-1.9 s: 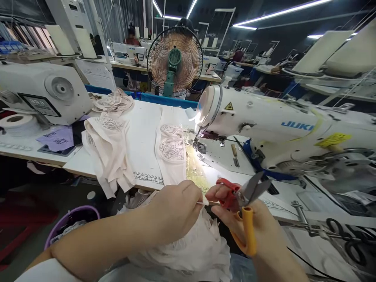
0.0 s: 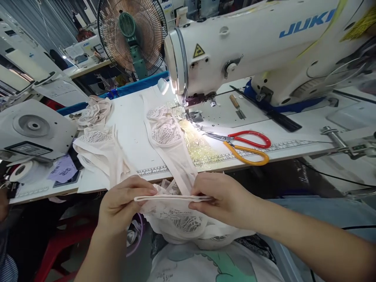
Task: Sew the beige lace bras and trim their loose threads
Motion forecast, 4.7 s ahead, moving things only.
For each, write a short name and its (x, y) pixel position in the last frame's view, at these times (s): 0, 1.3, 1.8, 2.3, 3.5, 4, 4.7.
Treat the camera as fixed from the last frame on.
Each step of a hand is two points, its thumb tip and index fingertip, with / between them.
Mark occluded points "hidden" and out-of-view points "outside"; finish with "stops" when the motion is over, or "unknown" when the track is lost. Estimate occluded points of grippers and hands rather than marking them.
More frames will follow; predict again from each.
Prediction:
beige lace bra piece: (176, 213) (174, 216) (178, 223) (181, 228) (174, 214) (191, 249) (193, 232)
left hand: (143, 197)/(154, 194) (147, 227)/(156, 223) unknown
right hand: (191, 202)/(197, 204) (195, 232)/(207, 236) unknown

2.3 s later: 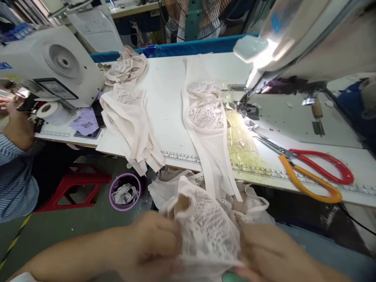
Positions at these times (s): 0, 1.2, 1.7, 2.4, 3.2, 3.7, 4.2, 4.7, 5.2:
beige lace bra piece: (206, 231) (221, 226) outside (228, 247) (205, 226) (249, 250) (243, 250) (242, 246) (208, 223)
left hand: (185, 271)/(156, 274) (191, 181)/(185, 197) outside (230, 226)/(219, 220) (213, 188)/(203, 184) (254, 205)/(274, 162) (290, 228)/(276, 211) (281, 219)/(252, 220) (198, 181)/(191, 185)
right hand: (241, 260)/(250, 278) (260, 207)/(262, 221) (269, 255)/outside (237, 233)/(236, 236) (250, 231)/(247, 235) (284, 257)/(267, 232) (292, 218)/(286, 227) (273, 201)/(278, 215) (225, 217)/(225, 222)

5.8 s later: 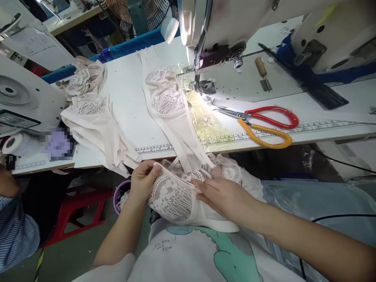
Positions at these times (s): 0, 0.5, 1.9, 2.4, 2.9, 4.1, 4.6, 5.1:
red and yellow handled scissors: (254, 121) (254, 121) (254, 121) (255, 118) hidden (219, 179) (217, 182) (218, 184)
beige lace bra piece: (179, 201) (182, 198) (191, 196) (193, 191) (185, 206) (182, 207) (180, 207) (178, 210)
left hand: (160, 166)/(159, 168) (154, 169)/(153, 170) (159, 164)/(155, 160) (164, 158)/(161, 164) (189, 169)/(178, 177) (193, 168)/(183, 178) (193, 169)/(181, 178) (194, 170)/(179, 179)
right hand: (198, 192)/(192, 185) (239, 199)/(240, 207) (268, 179)/(262, 183) (248, 120)/(251, 118) unknown

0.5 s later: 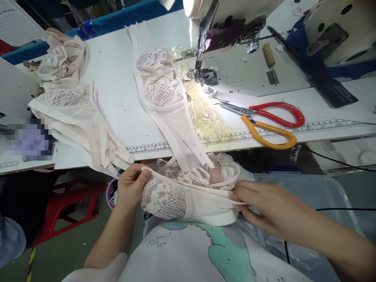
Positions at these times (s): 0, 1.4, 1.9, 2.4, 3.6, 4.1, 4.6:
red and yellow handled scissors: (258, 118) (258, 118) (262, 115) hidden (222, 185) (220, 189) (221, 190)
beige lace bra piece: (179, 201) (189, 200) (193, 199) (185, 218) (182, 218) (179, 219) (178, 224)
left hand: (148, 171)/(148, 171) (153, 166)/(149, 161) (160, 162)/(156, 168) (189, 176)/(177, 185) (194, 175)/(182, 184) (195, 177)/(180, 185) (197, 179)/(178, 187)
right hand: (239, 202)/(239, 209) (268, 180)/(261, 184) (254, 117)/(256, 114) unknown

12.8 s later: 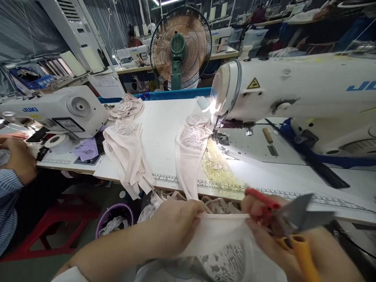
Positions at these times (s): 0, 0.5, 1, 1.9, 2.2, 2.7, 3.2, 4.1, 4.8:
red and yellow handled scissors: (288, 227) (252, 228) (227, 229) (267, 224) (289, 199) (276, 193) (242, 209) (246, 204) (247, 224)
beige lace bra piece: (214, 233) (197, 229) (197, 246) (204, 246) (222, 255) (215, 241) (201, 228) (196, 238) (195, 248)
left hand: (198, 222)/(203, 217) (185, 214)/(185, 217) (201, 224)/(199, 226) (206, 201)/(217, 180) (231, 207)/(249, 186) (231, 198)/(222, 210) (216, 187)/(199, 195) (207, 189)/(188, 196) (208, 204)/(196, 213)

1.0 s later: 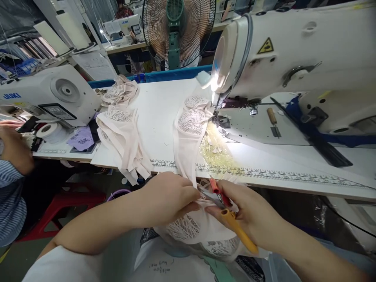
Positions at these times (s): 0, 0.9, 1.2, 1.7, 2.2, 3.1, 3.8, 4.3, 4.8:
red and yellow handled scissors: (223, 208) (264, 203) (292, 178) (278, 172) (240, 189) (244, 185) (244, 203) stops
beige lace bra piece: (194, 225) (201, 225) (218, 233) (212, 221) (198, 209) (193, 218) (192, 227) (192, 222) (190, 224)
left hand: (198, 206)/(196, 207) (204, 183)/(215, 162) (229, 189)/(250, 166) (229, 179)/(219, 192) (214, 169)/(196, 178) (205, 172)/(185, 180) (205, 186)/(193, 196) (207, 182)/(196, 193) (206, 189)/(194, 197)
right hand: (210, 209)/(213, 208) (236, 210)/(247, 212) (239, 179)/(253, 183) (232, 171)/(247, 172) (242, 204)/(234, 202) (231, 190)/(239, 199) (229, 219)/(256, 209) (225, 209)/(245, 210) (229, 219)/(251, 208)

